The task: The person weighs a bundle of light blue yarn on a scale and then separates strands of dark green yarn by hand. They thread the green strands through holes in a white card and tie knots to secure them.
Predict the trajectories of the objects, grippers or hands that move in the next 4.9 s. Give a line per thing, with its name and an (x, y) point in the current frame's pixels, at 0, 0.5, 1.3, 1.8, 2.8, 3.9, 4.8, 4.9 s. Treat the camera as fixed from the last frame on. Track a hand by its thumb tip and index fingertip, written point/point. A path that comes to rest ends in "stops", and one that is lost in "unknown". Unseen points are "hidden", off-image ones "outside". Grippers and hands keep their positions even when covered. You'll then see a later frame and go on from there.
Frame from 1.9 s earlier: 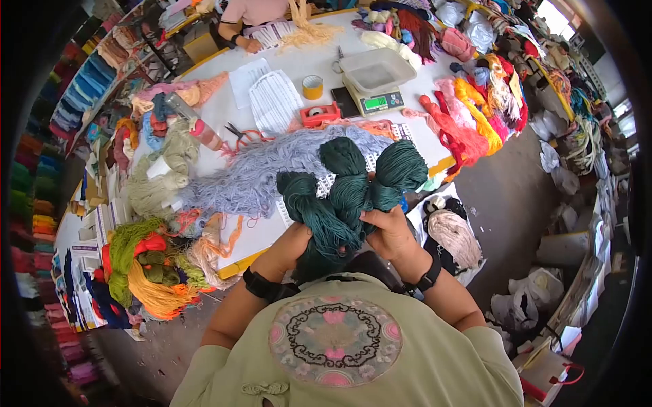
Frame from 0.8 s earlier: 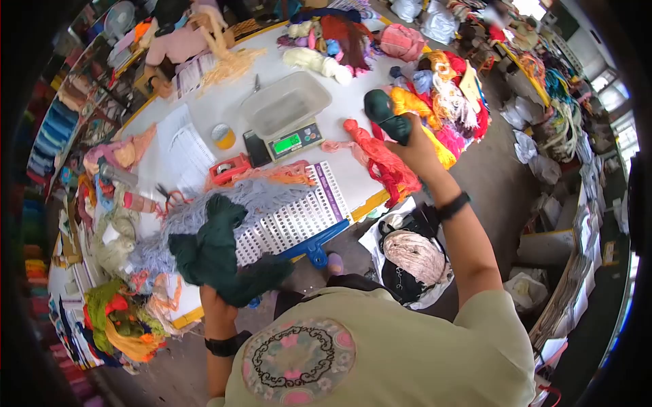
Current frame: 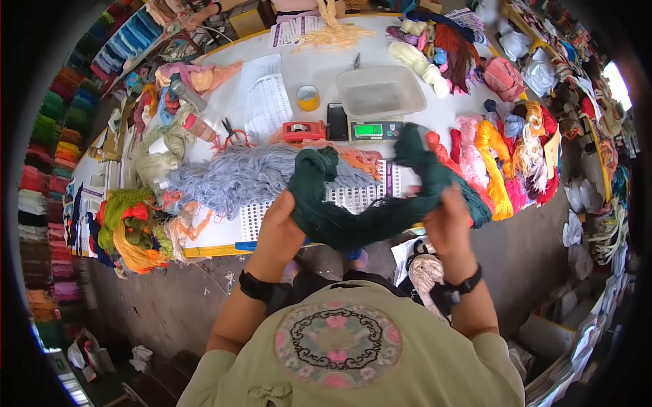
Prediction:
dark green yarn skein: (314, 198) (286, 201) hidden (102, 343) (118, 237) (134, 260) (157, 277) (158, 278)
dark green yarn skein: (426, 178) (459, 185) stops
left hand: (286, 193)/(307, 177) (225, 164)/(276, 141) unknown
right hand: (448, 185)/(438, 170) (366, 229)/(382, 152) unknown

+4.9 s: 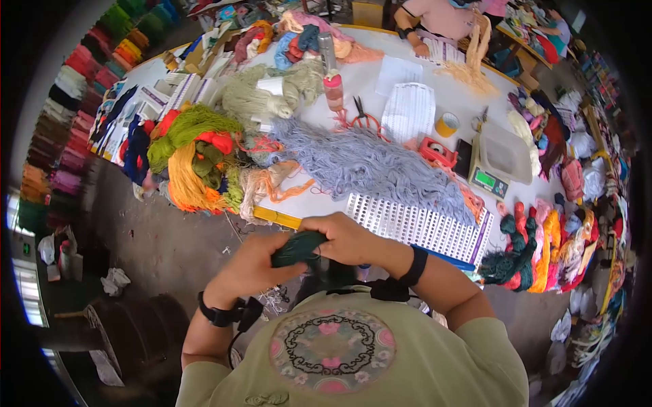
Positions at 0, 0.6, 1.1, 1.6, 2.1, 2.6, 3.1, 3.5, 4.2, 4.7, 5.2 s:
dark green yarn skein: (301, 249) (118, 225) (219, 197) (275, 172) (289, 154) (268, 172) (240, 189) (227, 200) (229, 201) (227, 189) (217, 194)
left hand: (301, 271)/(297, 259) (109, 271)/(116, 224) (206, 202)/(225, 214) (275, 172)/(278, 190) (292, 148)/(306, 163) (280, 164)/(299, 155) (259, 184)/(277, 174) (248, 197)/(264, 187) (248, 201)/(262, 189) (240, 187)/(251, 188) (233, 189)/(247, 189)
right hand: (316, 251)/(300, 236) (326, 181)/(329, 167) (350, 211)/(349, 209) (364, 165)/(361, 163) (384, 167)/(386, 164) (288, 180)/(289, 176) (266, 194)/(268, 194) (253, 205)/(256, 204) (252, 207)/(257, 209) (257, 200)/(256, 198) (273, 191)/(266, 199)

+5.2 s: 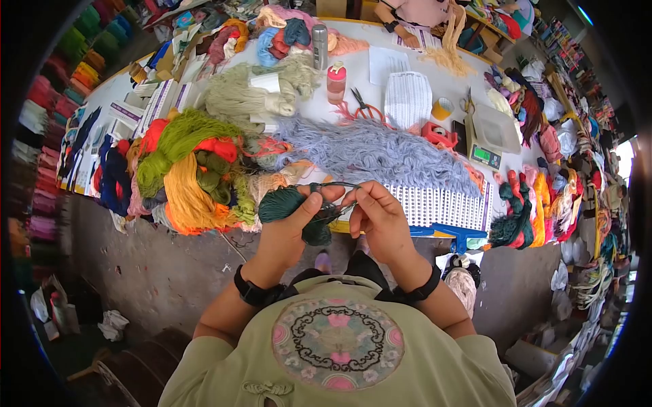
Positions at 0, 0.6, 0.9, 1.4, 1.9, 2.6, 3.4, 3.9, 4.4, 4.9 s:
dark green yarn skein: (288, 206) (294, 218) (296, 223) (305, 230) (303, 232) (287, 216) (293, 188) (335, 191) (335, 191) (324, 178)
thin bunch of dark green strands: hidden hidden hidden hidden hidden (409, 200) (488, 187) (427, 188) (424, 187) (421, 187)
left hand: (317, 196)/(329, 194) (328, 214)/(337, 207) (328, 216)/(333, 214) (332, 220)/(349, 212) (324, 218)/(350, 210) (277, 182)/(292, 195) (312, 174)/(316, 173) (369, 190)/(367, 185) (366, 194)/(368, 194) (348, 175)/(349, 184)
right hand: (363, 191)/(353, 202) (342, 221)/(345, 218) (355, 218)/(353, 217) (356, 225)/(349, 217) (358, 223)/(353, 219) (457, 182)/(450, 185) (469, 174)/(466, 172) (379, 182)/(379, 181) stops

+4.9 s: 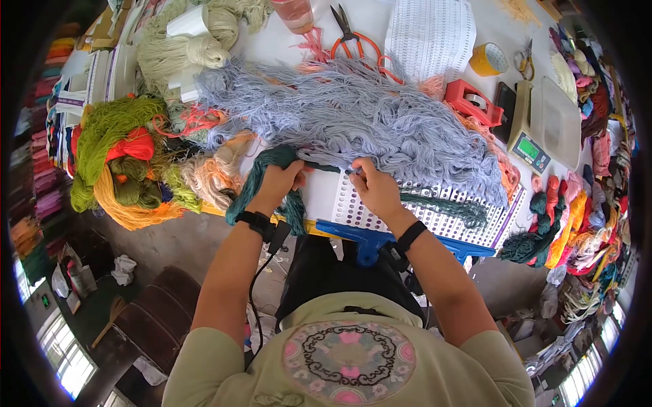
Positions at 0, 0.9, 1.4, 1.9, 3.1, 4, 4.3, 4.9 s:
dark green yarn skein: (267, 168) (272, 180) (281, 188) (270, 182) (175, 306) (162, 348) (171, 357) (164, 358)
thin bunch of dark green strands: (418, 201) (418, 201) (420, 201) (327, 175) (188, 161) stops
left hand: (304, 161)/(307, 173) (318, 174)/(319, 178) (329, 179)/(337, 181) (285, 176)/(286, 184) (159, 314)/(185, 255) (159, 358)/(185, 353) (141, 363)/(191, 359) (150, 369)/(182, 360)
right hand: (353, 177)/(358, 166) (354, 179)/(358, 168) (353, 180)/(357, 169) (349, 187)/(356, 172) (219, 311)/(221, 302) (195, 366)/(196, 356) (198, 368)/(198, 354) (198, 376)/(194, 367)

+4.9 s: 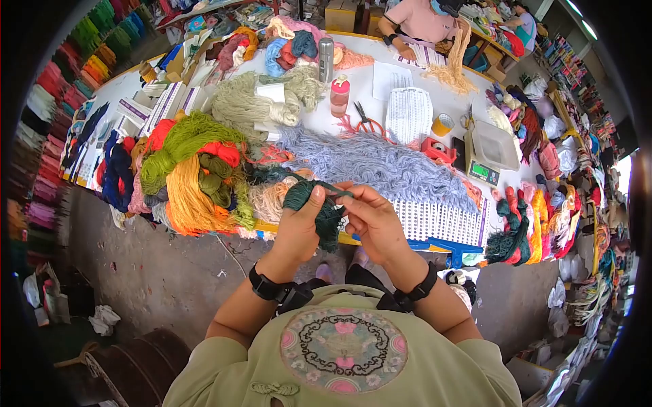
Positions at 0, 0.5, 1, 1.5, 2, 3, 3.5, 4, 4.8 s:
dark green yarn skein: (310, 201) (312, 208) (307, 203) (277, 229) (270, 214) (335, 202) (332, 200) (334, 187) (292, 189)
thin bunch of dark green strands: hidden hidden hidden (413, 218) (465, 222) (431, 203) (427, 202) (426, 199) (357, 182)
left hand: (314, 185)/(339, 186) (306, 186)/(344, 183) (338, 200)/(341, 196) (233, 205)/(236, 208) (285, 200)/(297, 200) (373, 205)/(370, 207) (362, 202)/(359, 206) (363, 185)/(363, 189) (276, 158)/(280, 163)
right hand: (347, 198)/(343, 196) (339, 206)/(335, 197) (356, 204)/(349, 209) (474, 190)/(474, 194) (502, 196)/(497, 198) (385, 196)/(385, 193) (383, 195)/(385, 191) (384, 196)/(385, 192) (381, 199)/(385, 196)

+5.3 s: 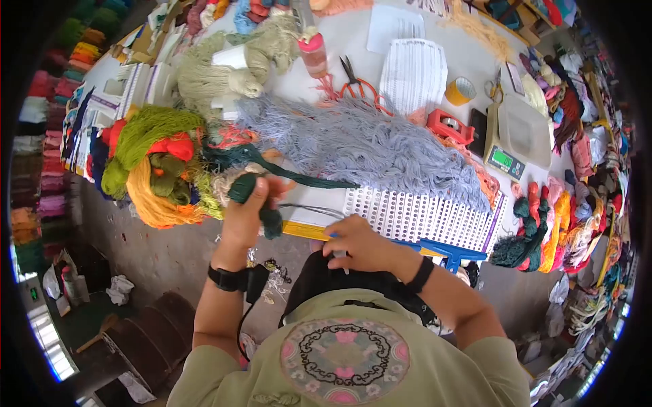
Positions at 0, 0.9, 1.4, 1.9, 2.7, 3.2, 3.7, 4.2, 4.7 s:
dark green yarn skein: (250, 193) (213, 282) (224, 294) (222, 292) (218, 281) (224, 280) (238, 284) (262, 285) (272, 275)
left hand: (255, 178)/(276, 186) (238, 290)/(244, 280) (193, 296)/(277, 271) (229, 295)/(266, 286) (229, 288)/(264, 276) (250, 291)/(271, 280) (224, 283)/(285, 277) (274, 292)/(315, 271) (305, 283)/(326, 264)
right hand: (335, 251)/(335, 245) (271, 296)/(264, 288) (265, 296)/(263, 283) (290, 296)/(281, 283) (275, 291)/(272, 279) (301, 282)/(295, 283) (292, 284)/(286, 274) (299, 290)/(299, 284) (321, 289)/(315, 289)

